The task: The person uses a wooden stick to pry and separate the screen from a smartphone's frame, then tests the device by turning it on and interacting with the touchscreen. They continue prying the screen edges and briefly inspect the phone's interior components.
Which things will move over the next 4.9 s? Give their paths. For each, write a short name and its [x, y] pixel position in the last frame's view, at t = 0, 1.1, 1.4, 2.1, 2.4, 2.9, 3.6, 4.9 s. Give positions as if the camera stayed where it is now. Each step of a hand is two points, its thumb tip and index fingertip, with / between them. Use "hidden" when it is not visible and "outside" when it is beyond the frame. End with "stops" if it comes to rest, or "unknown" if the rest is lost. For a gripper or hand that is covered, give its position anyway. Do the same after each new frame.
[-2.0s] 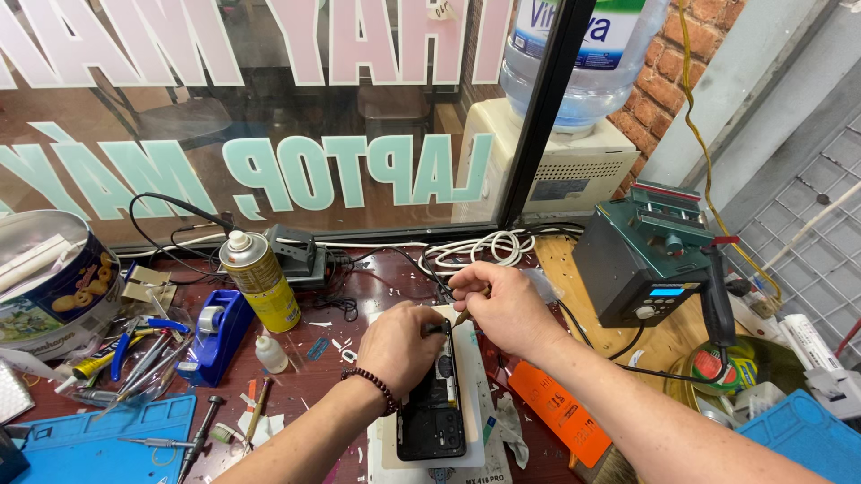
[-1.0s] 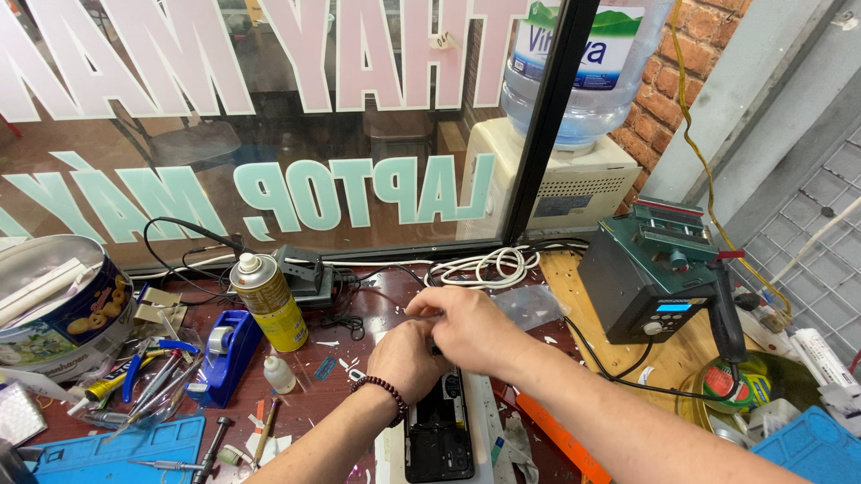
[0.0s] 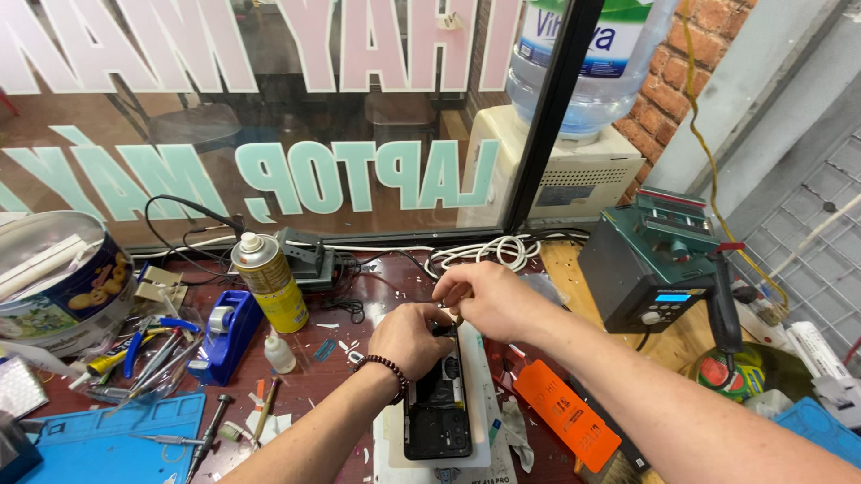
thin tan pry stick: [461, 315] [470, 311] [469, 310] [471, 302] [487, 296] [493, 297] [501, 300] [496, 306]
left hand: [449, 348]/[450, 321] [450, 345]/[445, 326] [451, 345]/[444, 326] [451, 343]/[447, 331] [449, 335]/[444, 334] [448, 337]/[441, 327] [443, 332]/[440, 322] [443, 328]/[435, 325]
right hand: [463, 302]/[438, 300] [474, 299]/[453, 292] [469, 300]/[449, 293] [464, 298]/[454, 289] [486, 289]/[474, 282] [485, 288]/[480, 284] [492, 289]/[487, 286] [484, 297]/[479, 293]

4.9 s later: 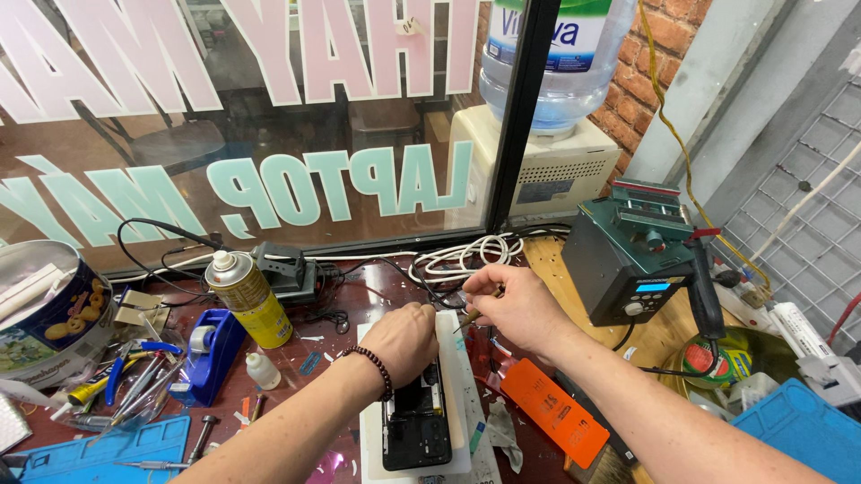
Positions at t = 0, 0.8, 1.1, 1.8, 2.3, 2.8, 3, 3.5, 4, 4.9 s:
thin tan pry stick: [482, 307] [470, 318] [473, 317] [460, 308] [432, 295] [438, 297] [441, 301] [448, 311] [456, 303] [471, 299]
left hand: [431, 332]/[424, 330] [421, 342]/[427, 328] [435, 343]/[429, 337] [362, 351]/[359, 349] [384, 353]/[383, 351] [383, 350]/[381, 342] [385, 316]/[387, 311] [436, 336]/[436, 321] [437, 336]/[435, 326] [426, 341]/[432, 339]
right hand: [469, 299]/[464, 295] [467, 303]/[464, 299] [471, 303]/[467, 298] [457, 296]/[451, 291] [432, 298]/[429, 287] [438, 313]/[443, 297] [435, 300]/[434, 296] [454, 295]/[433, 290] [458, 285]/[435, 280] [471, 282]/[456, 277]

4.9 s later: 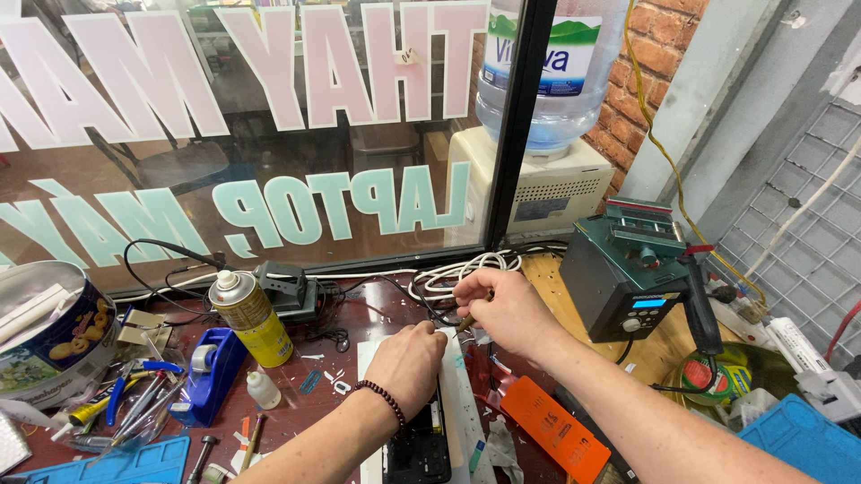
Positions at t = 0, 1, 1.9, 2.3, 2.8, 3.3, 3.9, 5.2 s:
thin tan pry stick: [471, 317] [467, 327] [475, 324] [477, 321] [449, 325] [435, 326] stops
left hand: [427, 360]/[433, 357] [427, 359]/[437, 347] [428, 350]/[436, 327] [397, 315]/[401, 297] [374, 370]/[369, 349] [381, 366]/[382, 352] [381, 364]/[384, 355] [385, 373]/[386, 364]
right hand: [471, 300]/[456, 296] [469, 313]/[451, 306] [473, 312]/[459, 308] [477, 309]/[463, 303] [447, 311]/[434, 307] [424, 325]/[430, 316] [438, 318]/[419, 314] [439, 319]/[425, 309]

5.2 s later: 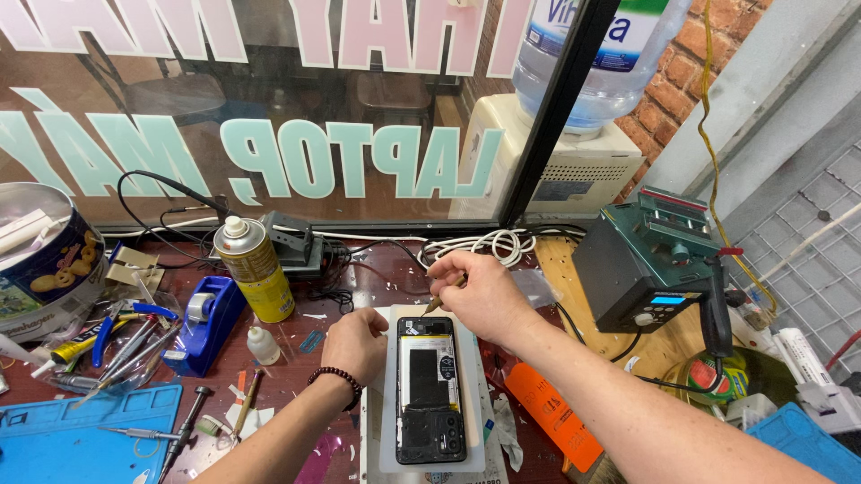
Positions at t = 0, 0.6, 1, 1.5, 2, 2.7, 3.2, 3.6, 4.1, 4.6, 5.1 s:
left hand: [381, 337]/[382, 328] [379, 336]/[380, 329] [398, 314]/[397, 300] [412, 318]/[413, 317] [415, 321]/[408, 321] [405, 324]/[415, 309] [414, 334]/[418, 330] [422, 321]/[421, 323] [416, 334]/[421, 330] [406, 315]/[419, 304] [405, 323]/[426, 289]
right hand: [446, 291]/[433, 279] [408, 285]/[404, 270] [415, 276]/[394, 270] [405, 278]/[398, 275] [398, 293]/[384, 282] [448, 275]/[429, 263] [452, 296]/[436, 285] stops

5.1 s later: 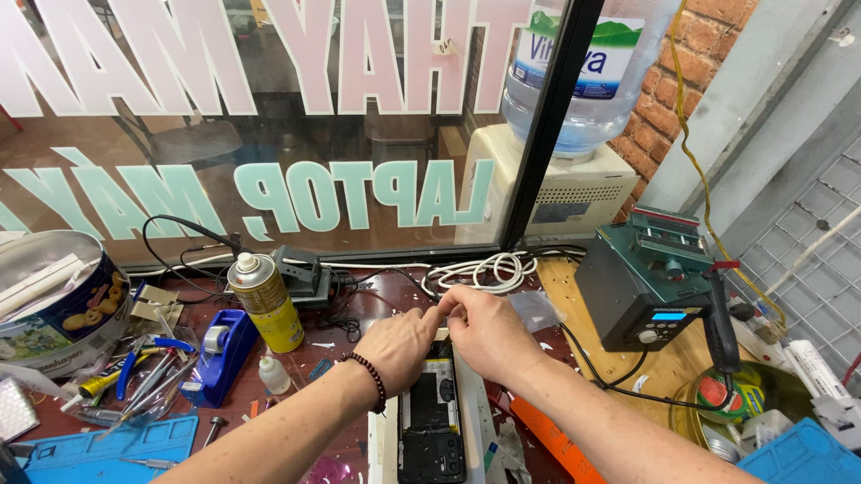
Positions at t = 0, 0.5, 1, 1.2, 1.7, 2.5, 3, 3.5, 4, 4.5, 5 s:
thin tan pry stick: hidden hidden hidden hidden [454, 336] [424, 329] hidden hidden hidden [441, 314] [468, 335]
left hand: [412, 350]/[432, 316] [407, 342]/[416, 319] [406, 335]/[407, 315] [368, 318]/[365, 301] [385, 357]/[382, 340] [392, 369]/[390, 355] [415, 354]/[411, 346] [423, 360]/[416, 343] [425, 358]/[418, 346] [402, 337]/[411, 327] [399, 350]/[412, 342]
right hand: [455, 317]/[445, 313] [448, 315]/[437, 313] [452, 321]/[440, 315] [451, 316]/[441, 311] [457, 321]/[452, 314] [427, 315]/[422, 309] [406, 328]/[408, 312] [401, 319]/[379, 306] [408, 312]/[377, 313] [441, 298]/[424, 291] [466, 318]/[454, 310]

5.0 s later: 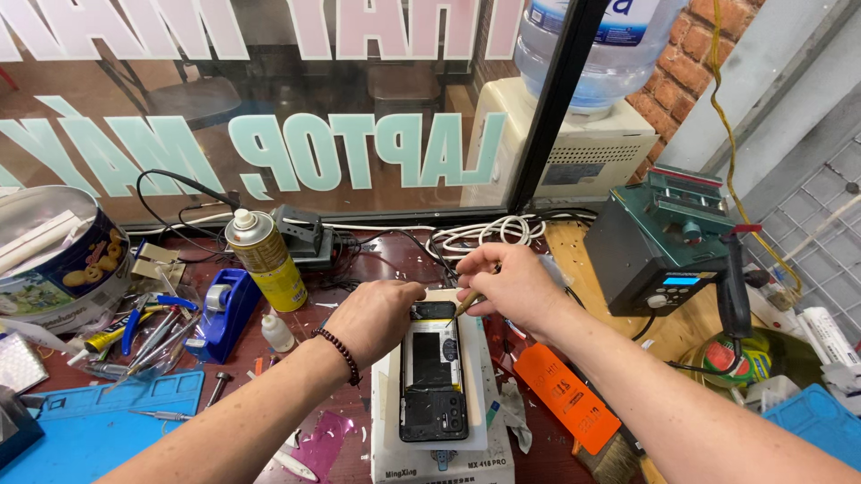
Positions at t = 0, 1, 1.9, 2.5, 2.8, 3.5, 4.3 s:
thin tan pry stick: [472, 297] [447, 292] [440, 287] [435, 283] [423, 287] [421, 290] [446, 289]
left hand: [402, 311]/[416, 303] [396, 300]/[412, 266] [390, 292]/[397, 274] [398, 306]/[391, 275] [410, 318]/[397, 300] [418, 319]/[405, 298] [405, 303]/[419, 274]
right hand: [471, 280]/[459, 272] [451, 272]/[439, 269] [443, 273]/[429, 271] [441, 266]/[435, 258] [424, 271]/[419, 261] [413, 277]/[415, 267] [443, 273]/[440, 264]

